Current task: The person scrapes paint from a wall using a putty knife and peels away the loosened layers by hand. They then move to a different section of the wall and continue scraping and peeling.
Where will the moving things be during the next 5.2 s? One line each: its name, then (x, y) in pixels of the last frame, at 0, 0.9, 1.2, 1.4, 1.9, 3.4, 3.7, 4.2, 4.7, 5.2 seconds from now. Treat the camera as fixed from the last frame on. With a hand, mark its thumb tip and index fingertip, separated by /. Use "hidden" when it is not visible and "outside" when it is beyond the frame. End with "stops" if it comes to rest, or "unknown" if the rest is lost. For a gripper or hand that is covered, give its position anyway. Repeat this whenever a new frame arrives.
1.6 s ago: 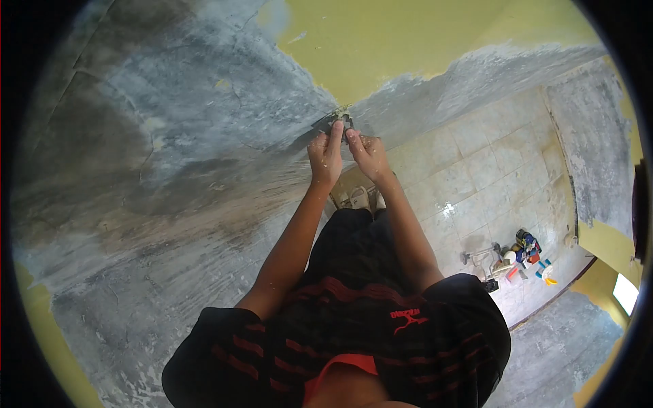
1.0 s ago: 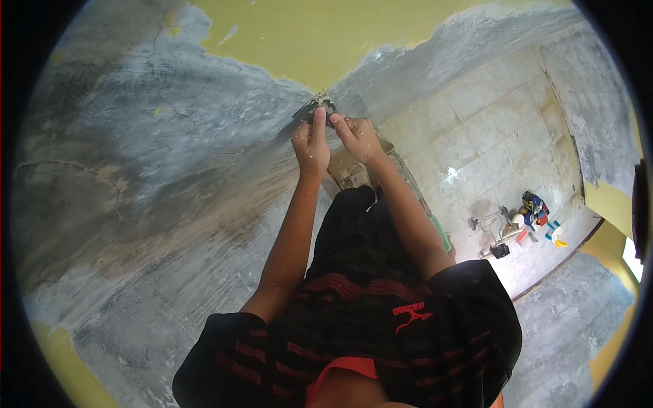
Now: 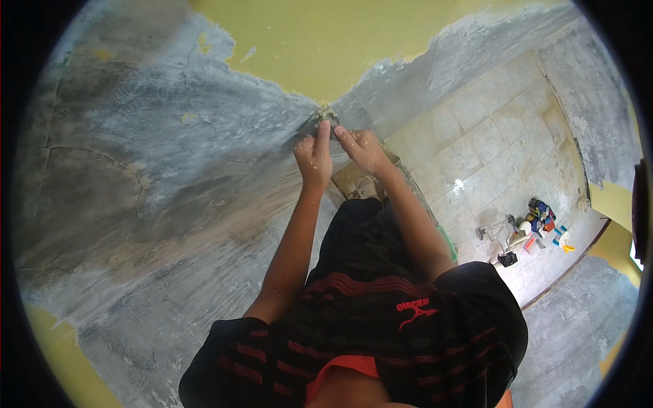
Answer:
metal putty knife: (329, 124) (323, 118) (324, 121) (325, 122) (323, 119) (313, 115) (314, 116) (315, 115) (311, 115) (307, 112)
left hand: (324, 122)/(325, 149) (318, 118)/(319, 147) (322, 122)/(323, 148) (321, 119)/(324, 148) (318, 118)/(320, 147) (310, 116)/(312, 150) (315, 118)/(318, 147) (307, 116)/(318, 144) (300, 114)/(312, 144) (299, 111)/(313, 137)
right hand: (336, 128)/(351, 150) (334, 127)/(349, 146) (336, 130)/(347, 155) (336, 129)/(348, 154) (333, 127)/(339, 137) (327, 123)/(342, 146) (330, 125)/(346, 148) (329, 123)/(345, 149) (327, 123)/(344, 149) (320, 121)/(342, 147)

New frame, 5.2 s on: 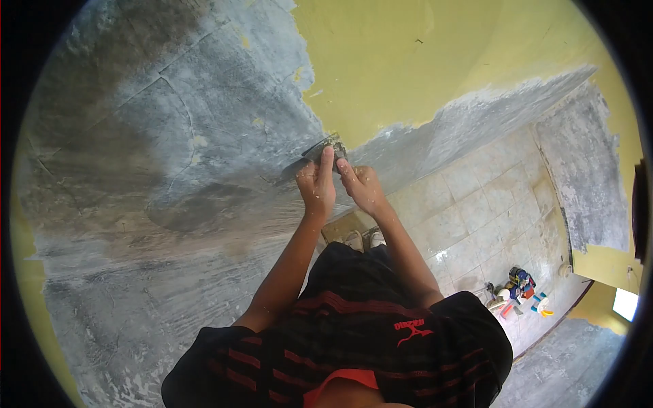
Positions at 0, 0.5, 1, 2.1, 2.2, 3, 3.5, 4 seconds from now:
left hand: (327, 149)/(331, 174) (329, 152)/(328, 182) (331, 150)/(330, 179) (328, 151)/(324, 179) (327, 148)/(324, 177) (323, 145)/(321, 178) (318, 145)/(313, 177) (318, 145)/(317, 174)

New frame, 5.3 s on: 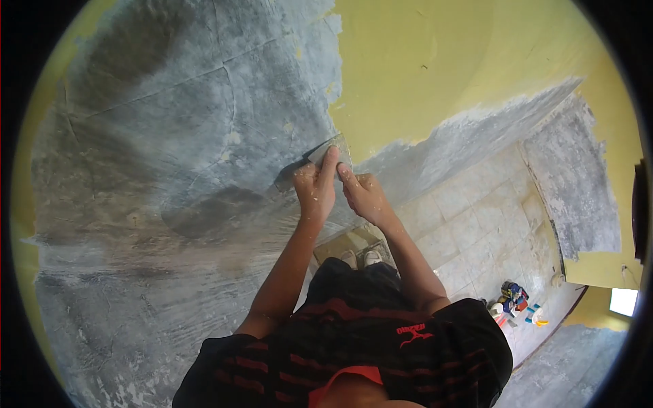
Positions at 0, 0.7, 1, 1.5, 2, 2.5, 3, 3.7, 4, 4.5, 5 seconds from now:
metal putty knife: (335, 155) (332, 153) (332, 153) (330, 147) stops
left hand: (332, 151)/(330, 182) (329, 147)/(330, 176) (331, 144)/(331, 174) (328, 139)/(329, 171) (328, 140)/(328, 168) (327, 137)/(327, 170) (327, 138)/(330, 167) (324, 133)/(324, 164) (330, 139)/(326, 166) (323, 134)/(326, 158) (330, 136)/(326, 163)
right hand: (342, 167)/(354, 199) (341, 165)/(349, 197) (340, 161)/(351, 197) (339, 159)/(354, 193) (337, 158)/(349, 194) (336, 157)/(346, 191) stops

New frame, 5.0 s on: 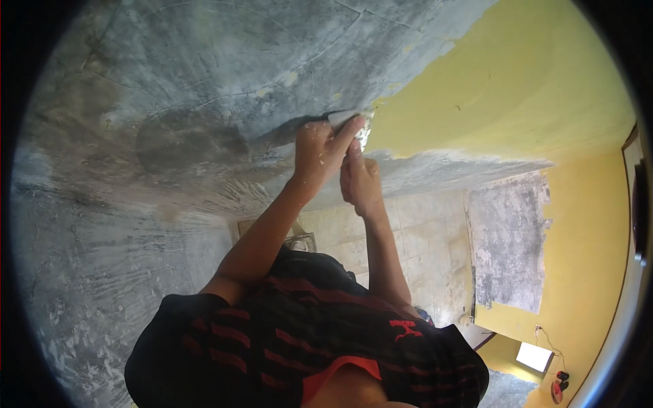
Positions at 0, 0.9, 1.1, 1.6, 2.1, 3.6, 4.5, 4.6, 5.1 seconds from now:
right hand: (353, 141)/(348, 176) (359, 141)/(354, 176) (361, 135)/(356, 173) (362, 139)/(358, 178) (356, 143)/(354, 181) (363, 139)/(359, 179) (367, 137)/(361, 176) (364, 139)/(359, 177) (366, 143)/(362, 182)

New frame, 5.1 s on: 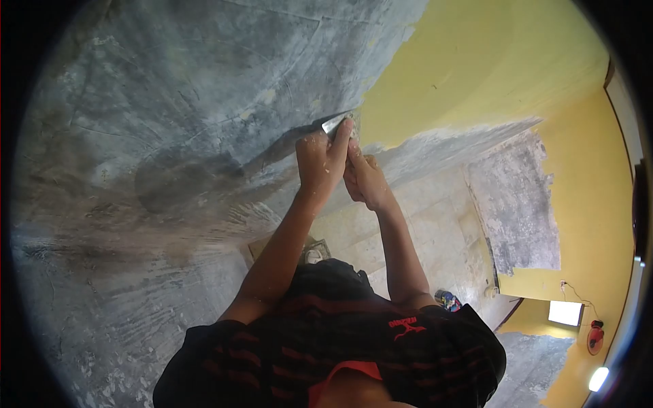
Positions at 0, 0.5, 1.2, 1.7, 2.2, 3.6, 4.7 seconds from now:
metal putty knife: (345, 129) (351, 118) (349, 119) (350, 119) (353, 117) (332, 189) (326, 222)
left hand: (350, 124)/(334, 154) (357, 112)/(343, 139) (352, 114)/(344, 141) (357, 111)/(352, 137) (355, 105)/(349, 135) (329, 175)/(322, 200) (330, 207)/(303, 180)
right hand: (354, 141)/(358, 179) (360, 129)/(364, 169) (356, 132)/(364, 172) (357, 132)/(366, 171) (357, 130)/(364, 175) (345, 206)/(333, 221) (330, 236)/(333, 250)

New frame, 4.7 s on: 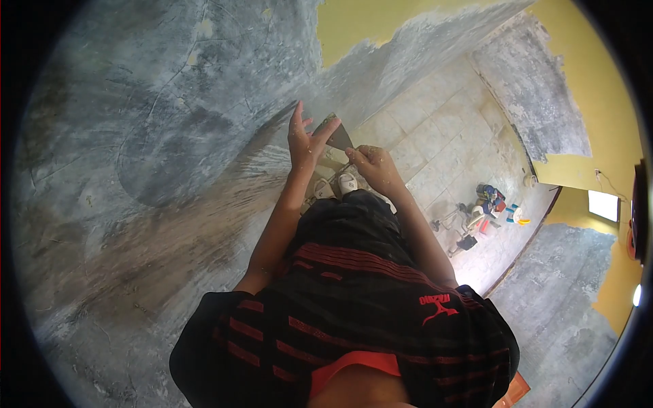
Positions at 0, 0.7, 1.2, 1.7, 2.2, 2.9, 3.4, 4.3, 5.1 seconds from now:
metal putty knife: (339, 138) (353, 131) (327, 96) (319, 89) (316, 68) (318, 81) (305, 46) (309, 56) (314, 64)
left hand: (338, 121)/(299, 104) (289, 150)/(275, 145) (330, 104)/(329, 105) (320, 83)/(317, 110) (313, 62)/(318, 80) (318, 74)/(318, 99) (299, 38)/(309, 56) (308, 49)/(312, 71) (314, 59)/(319, 81)
right hand: (349, 150)/(358, 164) (364, 142)/(366, 161) (341, 106)/(340, 128) (329, 94)/(336, 118) (325, 73)/(335, 99) (329, 86)/(336, 115) (320, 52)/(333, 87) (324, 64)/(334, 93) (327, 69)/(343, 99)

